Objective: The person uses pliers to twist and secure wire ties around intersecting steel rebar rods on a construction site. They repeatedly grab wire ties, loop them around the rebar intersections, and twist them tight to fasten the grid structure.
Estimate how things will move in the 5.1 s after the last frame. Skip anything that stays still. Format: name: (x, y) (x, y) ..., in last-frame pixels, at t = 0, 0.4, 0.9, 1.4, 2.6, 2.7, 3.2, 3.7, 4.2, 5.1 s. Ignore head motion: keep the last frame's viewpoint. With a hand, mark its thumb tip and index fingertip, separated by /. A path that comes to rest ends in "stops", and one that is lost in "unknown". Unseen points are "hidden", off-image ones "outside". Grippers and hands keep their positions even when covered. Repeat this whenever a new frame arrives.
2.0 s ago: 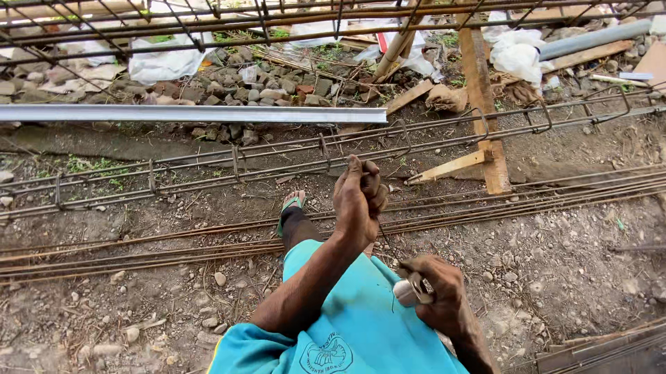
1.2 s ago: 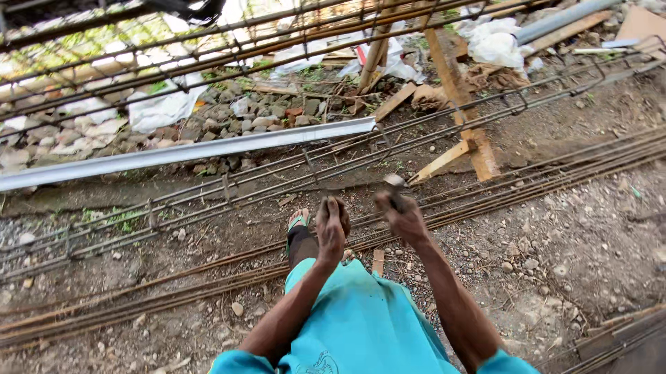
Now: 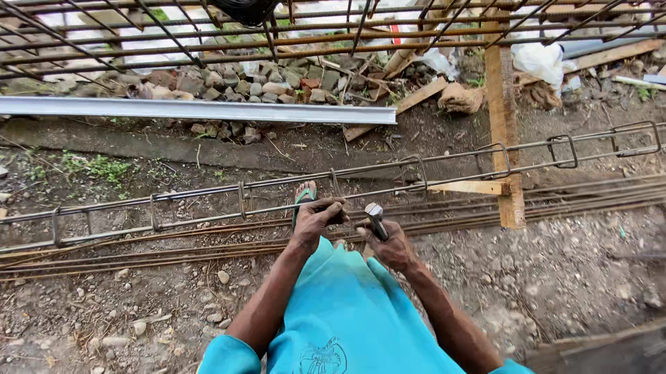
red-handled steel pliers: (378, 223) (370, 177) (389, 181) (480, 180) (431, 144) (424, 143) (419, 126) (391, 129) (414, 144) (429, 89)
left hand: (341, 205)/(344, 201) (323, 182)/(321, 176) (335, 170)/(331, 181) (406, 153)/(387, 171) (417, 157)/(409, 156) (415, 158)/(408, 156) (421, 156)/(409, 158) (417, 155)/(408, 158) (412, 155)/(406, 154) (408, 158)/(404, 157)
right hand: (357, 228)/(358, 228) (372, 187)/(373, 194) (388, 190)/(385, 195) (476, 188)/(472, 192) (438, 159)/(440, 166) (435, 157)/(438, 159) (420, 137)/(414, 137) (396, 145)/(393, 142) (427, 151)/(422, 148) (473, 73)/(427, 77)

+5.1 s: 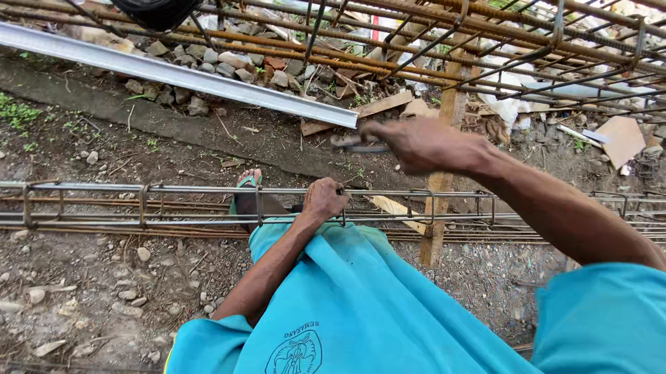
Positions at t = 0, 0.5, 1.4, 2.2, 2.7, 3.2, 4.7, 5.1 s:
red-handled steel pliers: (366, 145) (398, 171) (384, 166) (404, 160) (403, 163) (398, 166) (307, 270) (339, 304)
left hand: (345, 192)/(343, 189) (347, 202)/(338, 193) (362, 191)/(367, 150) (377, 190)/(374, 178) (385, 193)/(388, 173) (384, 186)/(387, 166) (298, 257)/(282, 261) (319, 307)/(317, 303)
right hand: (410, 145)/(368, 130) (413, 180)/(396, 181) (385, 188)/(391, 179) (395, 168)/(384, 156) (404, 197)/(393, 162) (402, 190)/(410, 170) (313, 278)/(325, 267) (337, 293)/(331, 292)

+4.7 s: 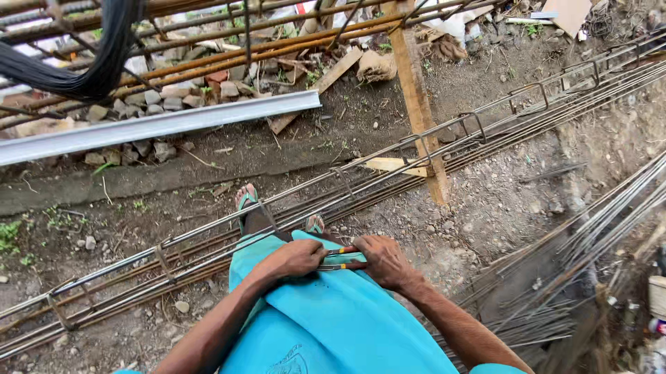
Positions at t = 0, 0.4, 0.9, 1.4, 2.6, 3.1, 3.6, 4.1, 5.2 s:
red-handled steel pliers: (339, 259) (379, 274) (399, 299) (394, 291) (425, 276) (401, 248) (375, 222) (371, 214) (367, 205)
left hand: (326, 251)/(314, 261) (364, 285)/(360, 283) (388, 302)/(384, 301) (393, 318)/(388, 318) (387, 275)/(387, 280) (385, 229)/(375, 221) (350, 202)/(344, 201) (342, 190)/(340, 185) (357, 197)/(363, 195)
right hand: (348, 263)/(353, 249) (373, 265)/(367, 267) (385, 284)/(385, 290) (365, 286)/(379, 290) (406, 288)/(405, 289) (400, 252)/(392, 240) (362, 205)/(360, 201) (352, 204)/(351, 202) (358, 203)/(357, 205)

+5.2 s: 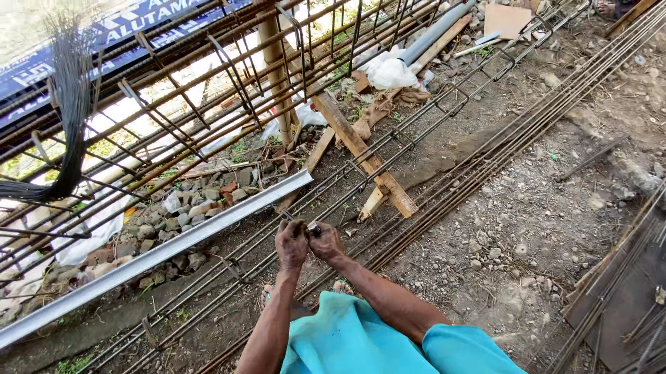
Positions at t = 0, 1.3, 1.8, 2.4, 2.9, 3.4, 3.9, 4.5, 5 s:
red-handled steel pliers: (315, 231) (316, 266) (309, 254) (337, 271) (329, 265) (326, 263) (335, 254) (334, 262) (341, 251)
left hand: (300, 225)/(305, 221) (306, 228)/(307, 234) (305, 229)/(306, 236) (299, 246)/(297, 235) (303, 249)/(302, 243) (323, 229)/(329, 242) (332, 233)/(331, 246) (339, 243)/(341, 249) (320, 237)/(324, 235)
right hand: (305, 231)/(306, 233) (301, 263)/(299, 257) (297, 246)/(298, 243) (319, 270)/(318, 259) (313, 258)/(313, 255) (321, 284)/(331, 265) (339, 275)/(349, 262) (338, 291)/(342, 294) (337, 281)/(336, 278)

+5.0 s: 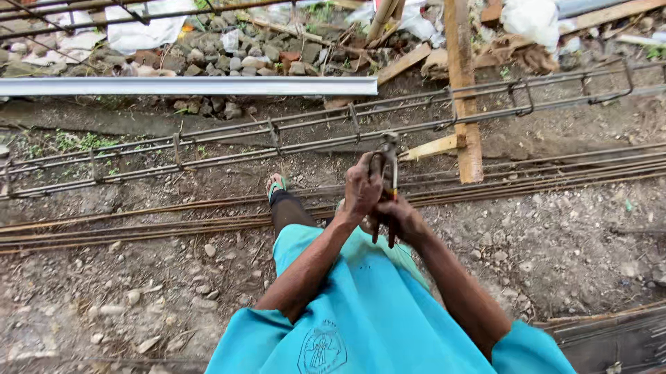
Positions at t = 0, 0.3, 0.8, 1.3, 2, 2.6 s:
red-handled steel pliers: (389, 182) (398, 161) (306, 166) (299, 147) (280, 118) (289, 134)
left hand: (377, 156)/(380, 156) (328, 152)/(341, 150) (276, 164)/(284, 163) (272, 125)/(277, 133) (276, 111)/(278, 108) (258, 112)/(261, 111)
right hand: (370, 207)/(369, 204) (380, 165)/(371, 169) (302, 177)/(298, 177) (295, 157)/(292, 151) (282, 140)/(280, 135) (274, 128)/(276, 130)

